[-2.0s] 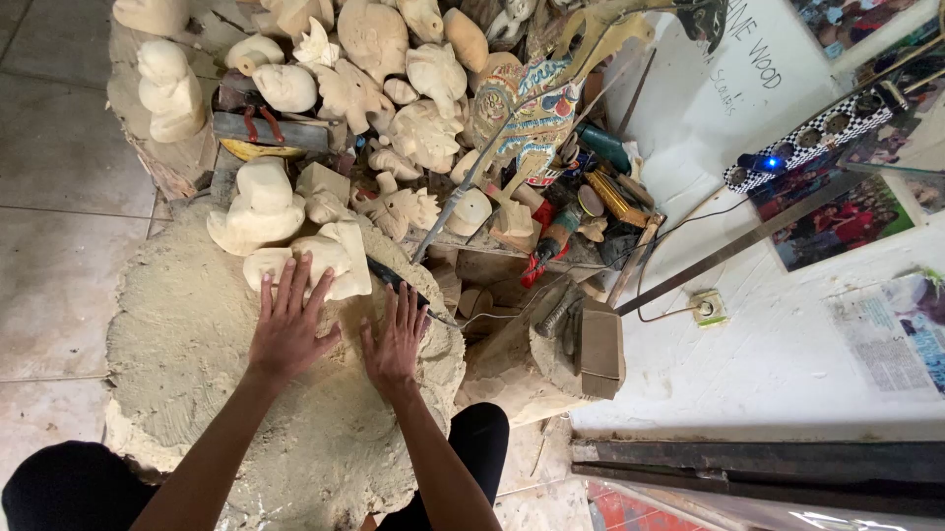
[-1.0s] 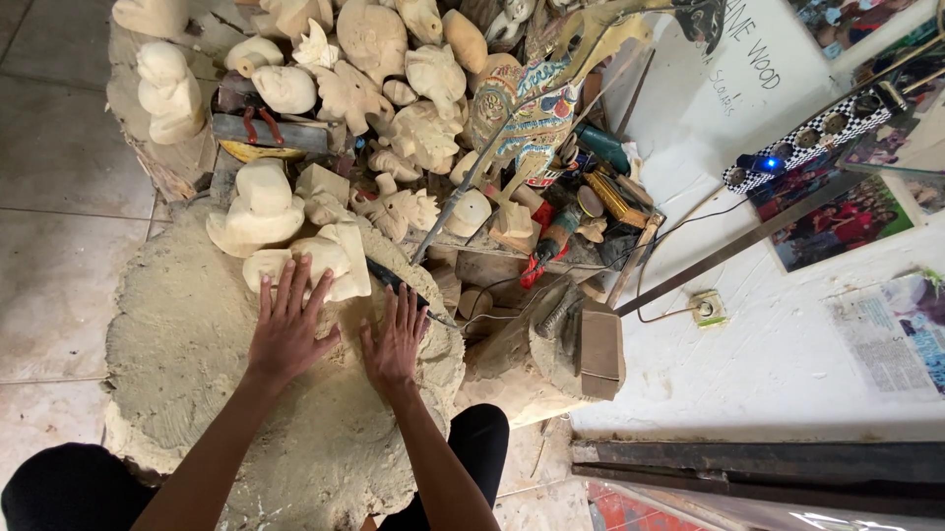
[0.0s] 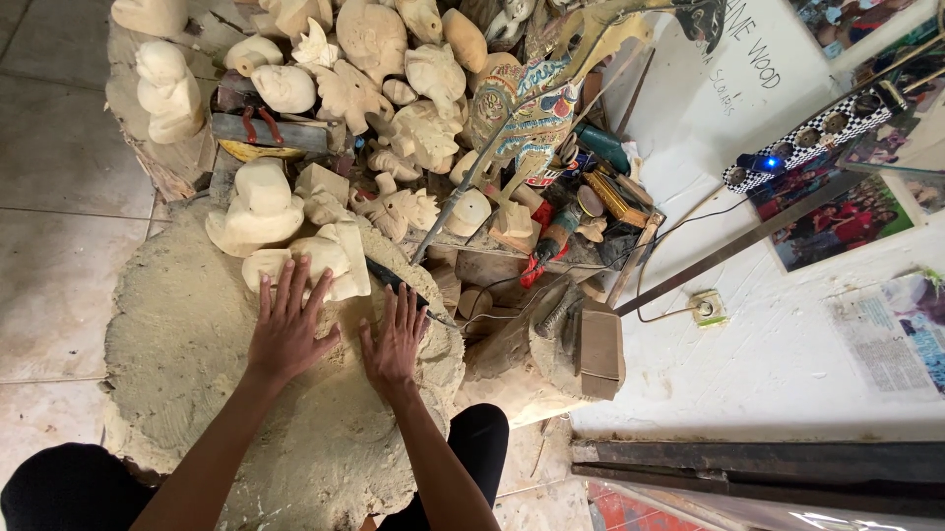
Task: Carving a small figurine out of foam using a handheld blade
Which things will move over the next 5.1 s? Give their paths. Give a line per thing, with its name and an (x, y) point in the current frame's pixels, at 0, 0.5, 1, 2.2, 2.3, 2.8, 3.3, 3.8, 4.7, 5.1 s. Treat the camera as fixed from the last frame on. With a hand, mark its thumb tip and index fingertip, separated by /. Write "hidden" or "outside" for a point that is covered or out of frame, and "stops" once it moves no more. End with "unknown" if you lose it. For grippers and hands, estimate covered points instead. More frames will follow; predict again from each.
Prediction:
roughly shaped cream foam figurine: (322, 263) (322, 263) (313, 265) (347, 271) (348, 271) (342, 289) (348, 287) (355, 278) stops
dark corded handheld carving tool: (390, 277) (390, 277) (389, 283) (414, 289) (413, 288) (402, 291) (416, 295) (399, 317) stops
left hand: (336, 326)/(331, 269) (335, 327)/(331, 270) (284, 288)/(247, 247) (351, 273)/(321, 233) (344, 276)/(328, 232) (347, 297)/(357, 242) (359, 305)/(328, 264) (360, 297)/(341, 247) (364, 292)/(340, 256) (366, 293)/(339, 256)
right hand: (360, 322)/(386, 288) (363, 322)/(388, 288) (399, 309)/(405, 282) (400, 323)/(425, 284) (402, 324)/(427, 283) (397, 324)/(414, 287) (409, 312)/(414, 300) (392, 326)/(399, 313) (387, 327)/(389, 310) (386, 321)/(388, 304)

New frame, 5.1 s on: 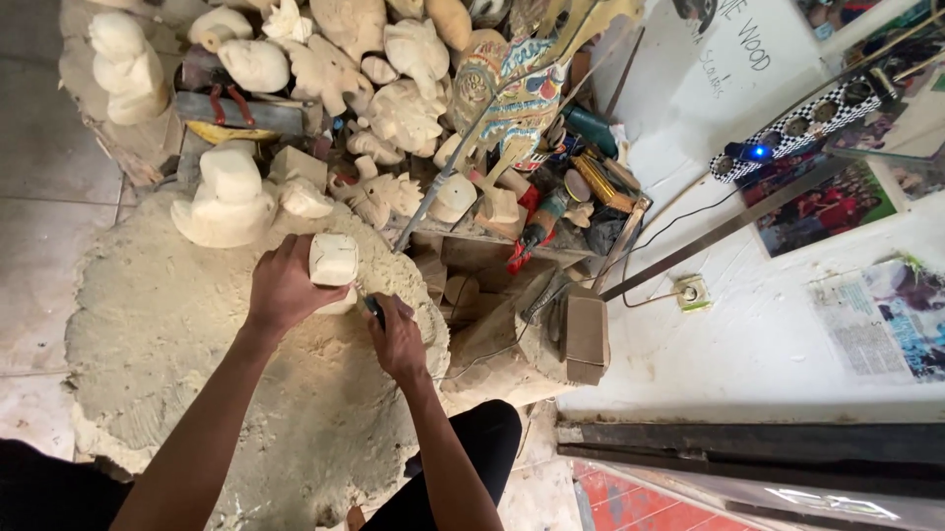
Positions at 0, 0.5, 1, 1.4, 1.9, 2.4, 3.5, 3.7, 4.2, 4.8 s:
right hand: (365, 314)/(368, 296) (373, 315)/(375, 299) (366, 311)/(373, 301) (366, 311)/(371, 302) (364, 311)/(370, 302) (362, 312)/(370, 301) (363, 310)/(370, 302) (360, 316)/(367, 310) (361, 314)/(369, 308) (350, 325)/(359, 316)

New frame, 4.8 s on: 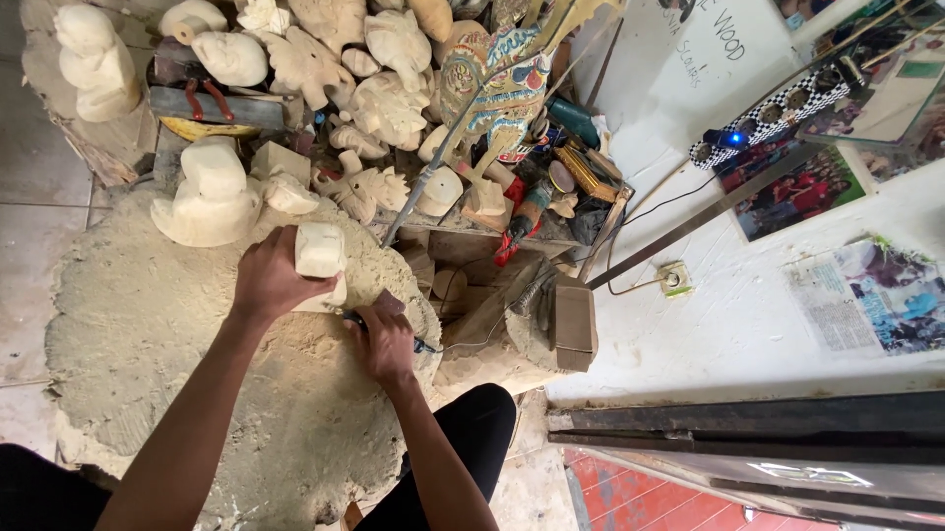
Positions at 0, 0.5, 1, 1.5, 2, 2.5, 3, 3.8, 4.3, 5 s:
right hand: (343, 321)/(351, 311) (360, 311)/(364, 302) (359, 309)/(360, 297) (361, 305)/(361, 295) (359, 302)/(360, 292) (355, 305)/(359, 295) (360, 303)/(360, 297) (356, 302)/(356, 298) (351, 308)/(352, 305) (350, 309)/(352, 307)

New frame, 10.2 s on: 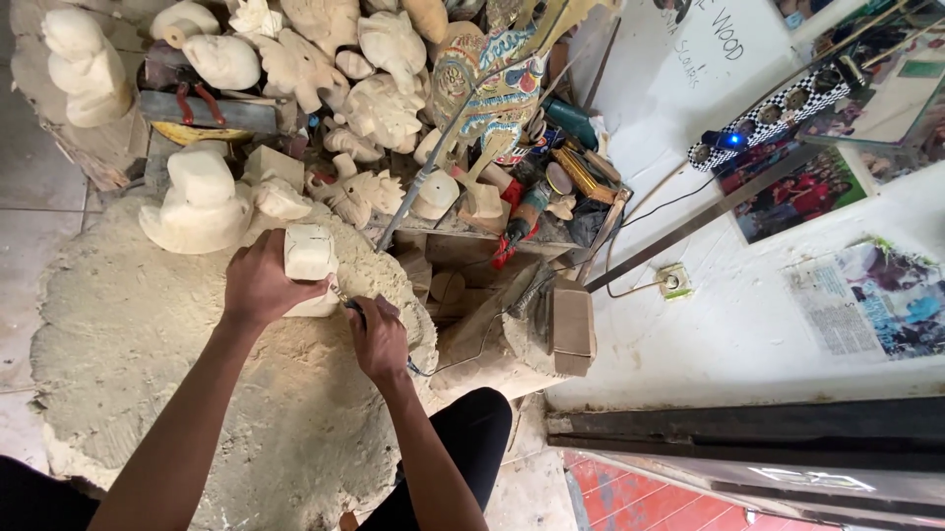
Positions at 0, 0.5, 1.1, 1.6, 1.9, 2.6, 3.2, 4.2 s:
left hand: (329, 283)/(288, 243) (329, 287)/(290, 246) (330, 286)/(291, 248) (327, 286)/(291, 246) (327, 280)/(290, 241) (322, 274)/(282, 242) (326, 268)/(281, 242) (339, 248)/(281, 235)

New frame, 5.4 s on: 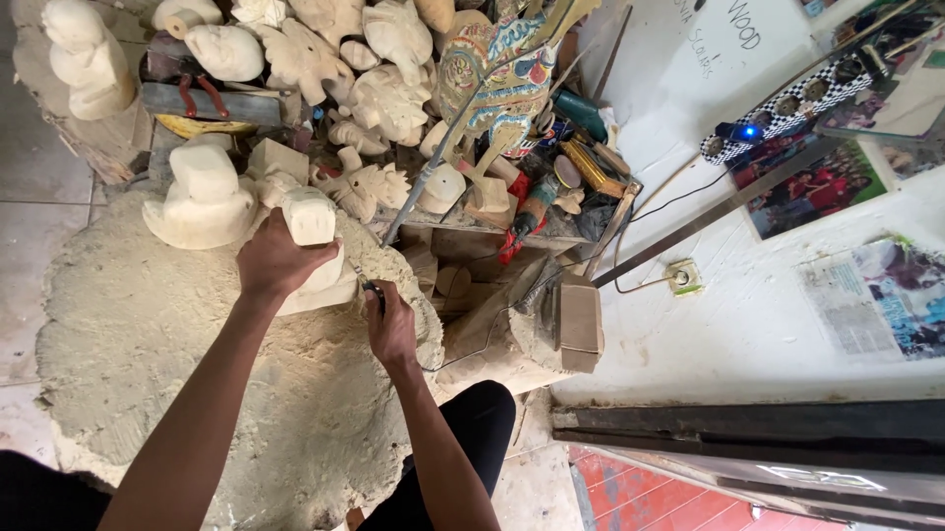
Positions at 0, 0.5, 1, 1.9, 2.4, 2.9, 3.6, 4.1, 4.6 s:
dark corded handheld carving tool: (376, 294) (372, 297) (379, 295) (375, 297) (367, 302) stops
left hand: (345, 244)/(290, 228) (345, 245)/(290, 230) (347, 246)/(290, 230) (343, 248)/(289, 231) (341, 242)/(287, 228) (338, 233)/(280, 222) (331, 230)/(278, 224) (346, 237)/(287, 211) (339, 244)/(292, 187)
right hand: (368, 292)/(368, 285) (364, 296)/(363, 289) (369, 292)/(366, 286) (366, 295)/(364, 288) (355, 299)/(356, 291) (349, 308)/(353, 299) stops

